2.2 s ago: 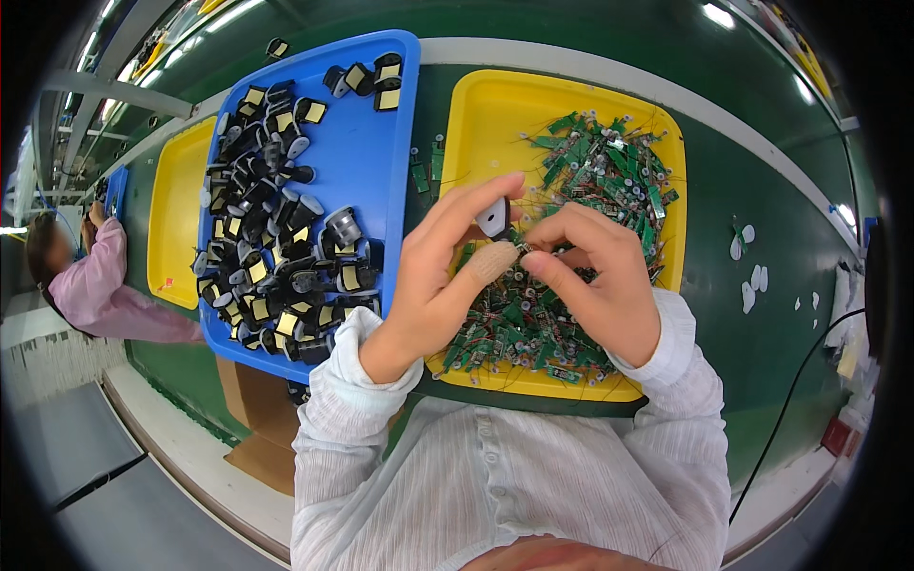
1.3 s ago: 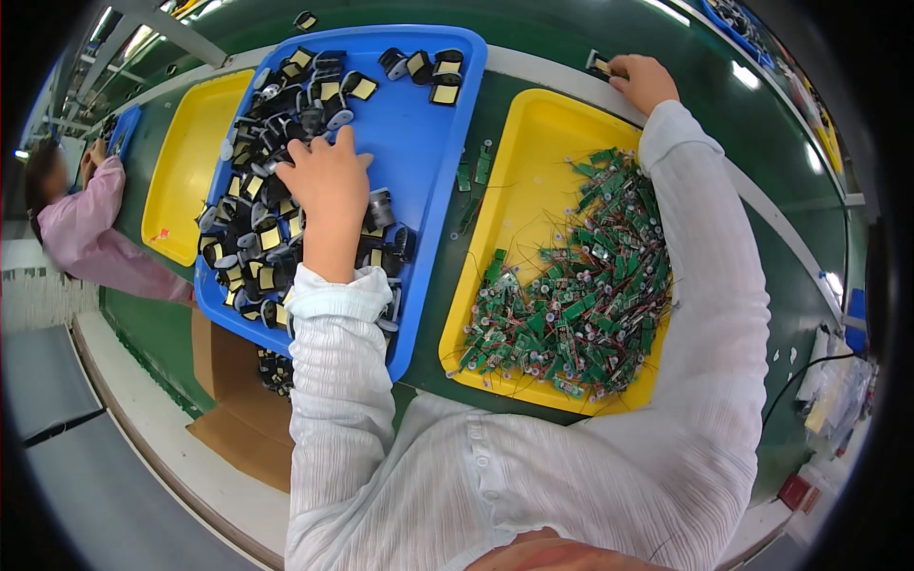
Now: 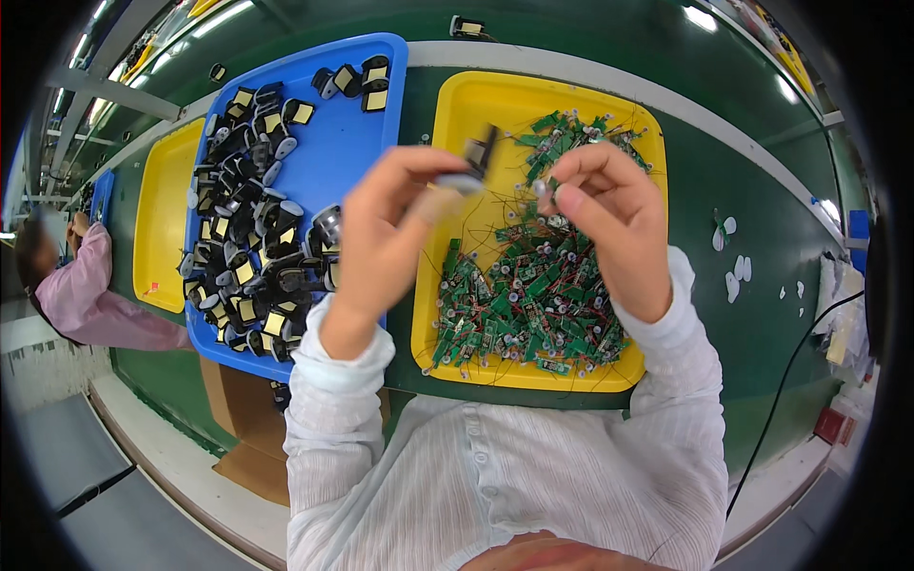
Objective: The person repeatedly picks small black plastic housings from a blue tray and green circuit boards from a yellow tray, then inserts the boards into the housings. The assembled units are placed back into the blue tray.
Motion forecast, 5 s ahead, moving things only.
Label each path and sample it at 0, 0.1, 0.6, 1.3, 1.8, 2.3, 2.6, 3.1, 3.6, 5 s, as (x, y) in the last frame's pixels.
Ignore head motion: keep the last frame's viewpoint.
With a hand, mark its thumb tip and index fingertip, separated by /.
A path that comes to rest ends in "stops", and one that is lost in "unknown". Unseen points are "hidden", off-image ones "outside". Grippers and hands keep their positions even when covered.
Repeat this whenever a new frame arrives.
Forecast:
black plastic housing: (473, 163) (520, 198) (507, 186) (520, 198) (515, 201) (500, 197) (495, 196) (491, 232) (493, 232) (539, 33)
green circuit board: (548, 193) (542, 208) (548, 244) (544, 263) (508, 245) (513, 244) (509, 235) (523, 242) (515, 243) (547, 36)
left hand: (452, 194)/(456, 165) (494, 240)/(502, 200) (508, 253)/(495, 210) (504, 251)/(498, 217) (489, 245)/(493, 212) (482, 243)/(478, 210) (486, 249)/(476, 204) (476, 253)/(484, 200) (483, 259)/(488, 210) (338, 236)/(312, 214)
right hand: (560, 200)/(555, 178) (545, 222)/(544, 194) (533, 250)/(546, 230) (528, 264)/(541, 244) (509, 250)/(517, 236) (506, 256)/(506, 229) (519, 245)/(509, 221) (532, 258)/(529, 235) (528, 261)/(525, 234) (556, 40)/(561, 36)

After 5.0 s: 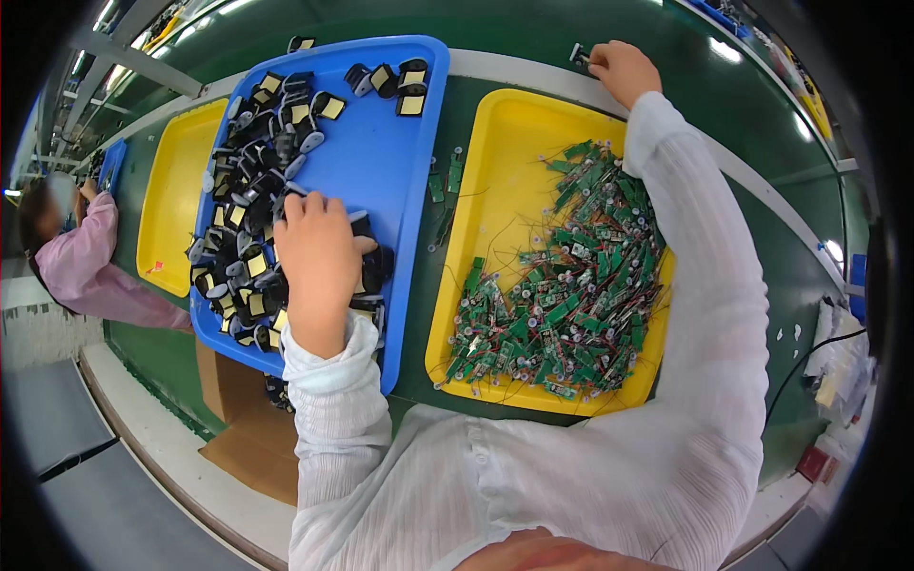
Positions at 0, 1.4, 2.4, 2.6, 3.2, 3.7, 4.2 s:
black plastic housing: (580, 57) (312, 39) stops
black plastic housing: (357, 228) (521, 225) (538, 225) (537, 224) (535, 235) (551, 241) (544, 241)
green circuit board: hidden (544, 259) (538, 265) (537, 266) (529, 274) (539, 274) (537, 267)
left hand: (358, 238)/(334, 214) (519, 266)/(508, 223) (526, 271)/(520, 230) (524, 265)/(519, 227) (504, 258)/(508, 240) (522, 274)/(529, 240) (527, 273)/(521, 223)
right hand: (594, 65)/(600, 62) (565, 266)/(544, 231) unknown

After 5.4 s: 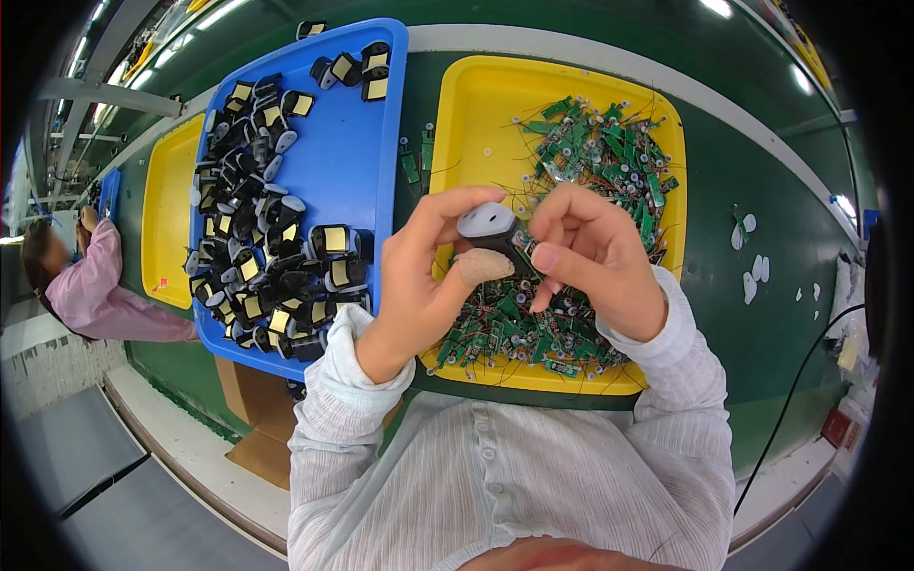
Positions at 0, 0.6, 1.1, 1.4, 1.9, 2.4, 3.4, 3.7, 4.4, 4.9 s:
black plastic housing: (496, 236) (502, 218) (457, 185) (517, 4) (516, 12) stops
green circuit board: (524, 246) (515, 241) (538, 196) (556, 13) hidden hidden hidden hidden hidden hidden
black plastic housing: hidden hidden hidden hidden (305, 146) (423, 159) (500, 191) (505, 195) (506, 210) (504, 204)
green circuit board: hidden hidden hidden hidden hidden hidden (532, 235) (541, 241) (500, 250) (505, 239)
left hand: (505, 258)/(489, 194) (504, 252)/(507, 175) (451, 195)/(433, 145) (335, 148)/(304, 123) (328, 156)/(303, 153) (439, 187)/(415, 159) (508, 250)/(492, 205) (510, 253)/(493, 210) (480, 246)/(489, 215) (484, 236)/(490, 203)
right hand: (532, 256)/(536, 244) (521, 264)/(535, 256) (550, 210)/(551, 192) (565, 18)/(566, 15) (585, 30)/(584, 27) (571, 183)/(555, 176) (518, 243)/(536, 233) (520, 243)/(539, 235) (505, 261)/(511, 239) (515, 252)/(511, 232)

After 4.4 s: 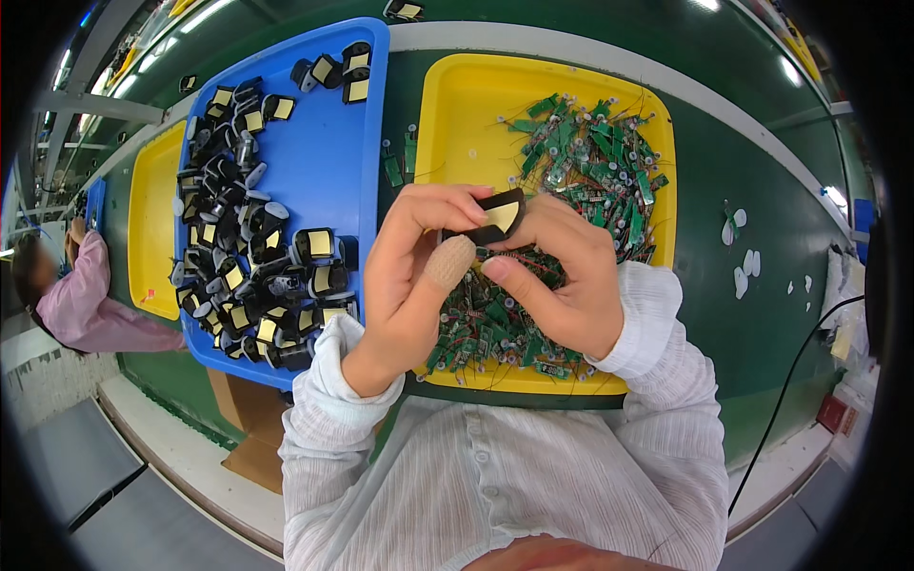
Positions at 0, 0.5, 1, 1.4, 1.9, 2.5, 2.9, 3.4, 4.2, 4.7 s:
black plastic housing: (493, 217) (490, 210) (457, 210) (458, 228) (480, 235) (480, 222) (471, 212) (519, 34) (522, 8) (522, 8)
green circuit board: (487, 256) (493, 244) (487, 244) (509, 244) (515, 238) (497, 240) (491, 235) (529, 47) hidden hidden
left hand: (466, 253)/(475, 220) (470, 242)/(476, 208) (489, 262)/(455, 185) (456, 246)/(454, 187) (474, 251)/(477, 198) (486, 253)/(480, 175) (487, 248)/(484, 171) (291, 155)/(263, 136) (282, 168)/(256, 148) (296, 183)/(275, 160)
right hand: (493, 267)/(498, 244) (503, 257)/(498, 237) (502, 261)/(494, 239) (518, 264)/(521, 237) (523, 250)/(522, 228) (503, 262)/(513, 249) (506, 253)/(509, 238) (544, 57)/(547, 48) outside outside

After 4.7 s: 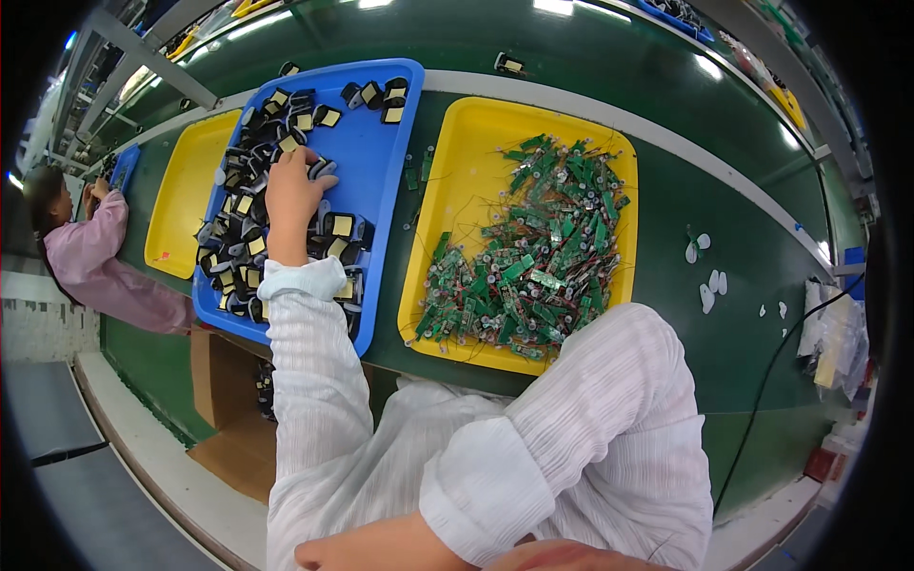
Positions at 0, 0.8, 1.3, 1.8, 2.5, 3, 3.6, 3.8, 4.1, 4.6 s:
black plastic housing: (320, 168) (333, 151) (418, 158) (447, 165) (476, 186) (483, 183) (483, 183) (483, 185) (482, 185) (483, 193)
green circuit board: hidden hidden (519, 168) (513, 166) (501, 207) (498, 209) (490, 217) (490, 214) (492, 216) (485, 225)
left hand: (329, 181)/(315, 158) (348, 157)/(329, 150) (430, 179)/(413, 161) (449, 194)/(441, 172) (470, 216)/(470, 186) (480, 223)/(475, 187) (474, 219)/(472, 189) (474, 221)/(472, 192) (477, 223)/(472, 192) (469, 221)/(469, 197)
right hand: outside (493, 287)/(482, 281) (518, 183)/(535, 173) (530, 173)/(522, 162) (494, 216)/(499, 192) (500, 216)/(505, 201) (495, 229)/(501, 206) (495, 227)/(499, 205) (497, 227)/(501, 211) (485, 237)/(488, 217)

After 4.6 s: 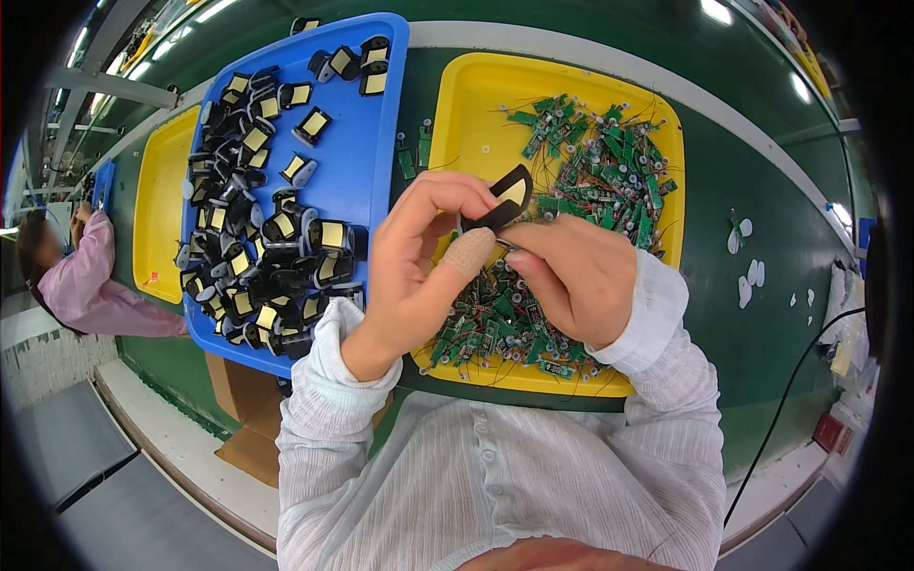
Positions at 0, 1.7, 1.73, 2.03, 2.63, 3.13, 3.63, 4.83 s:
black plastic housing: (501, 201) (522, 198) (522, 198) (518, 201) (521, 191) (495, 211) (426, 219) (546, 9)
green circuit board: (507, 246) (527, 227) (527, 227) (518, 228) (505, 223) (500, 227) (508, 226) (569, 17)
left hand: (485, 243)/(483, 210) (493, 237)/(485, 190) (497, 238)/(486, 189) (497, 239)/(488, 195) (495, 238)/(505, 161) (489, 246)/(504, 171) (492, 234)/(498, 173) (338, 147)/(312, 118)
right hand: (507, 258)/(511, 236) (530, 227)/(531, 224) (530, 225)/(532, 220) (524, 235)/(527, 222) (510, 245)/(529, 234) (514, 245)/(517, 240) (510, 245)/(503, 220) (570, 27)/(576, 21)

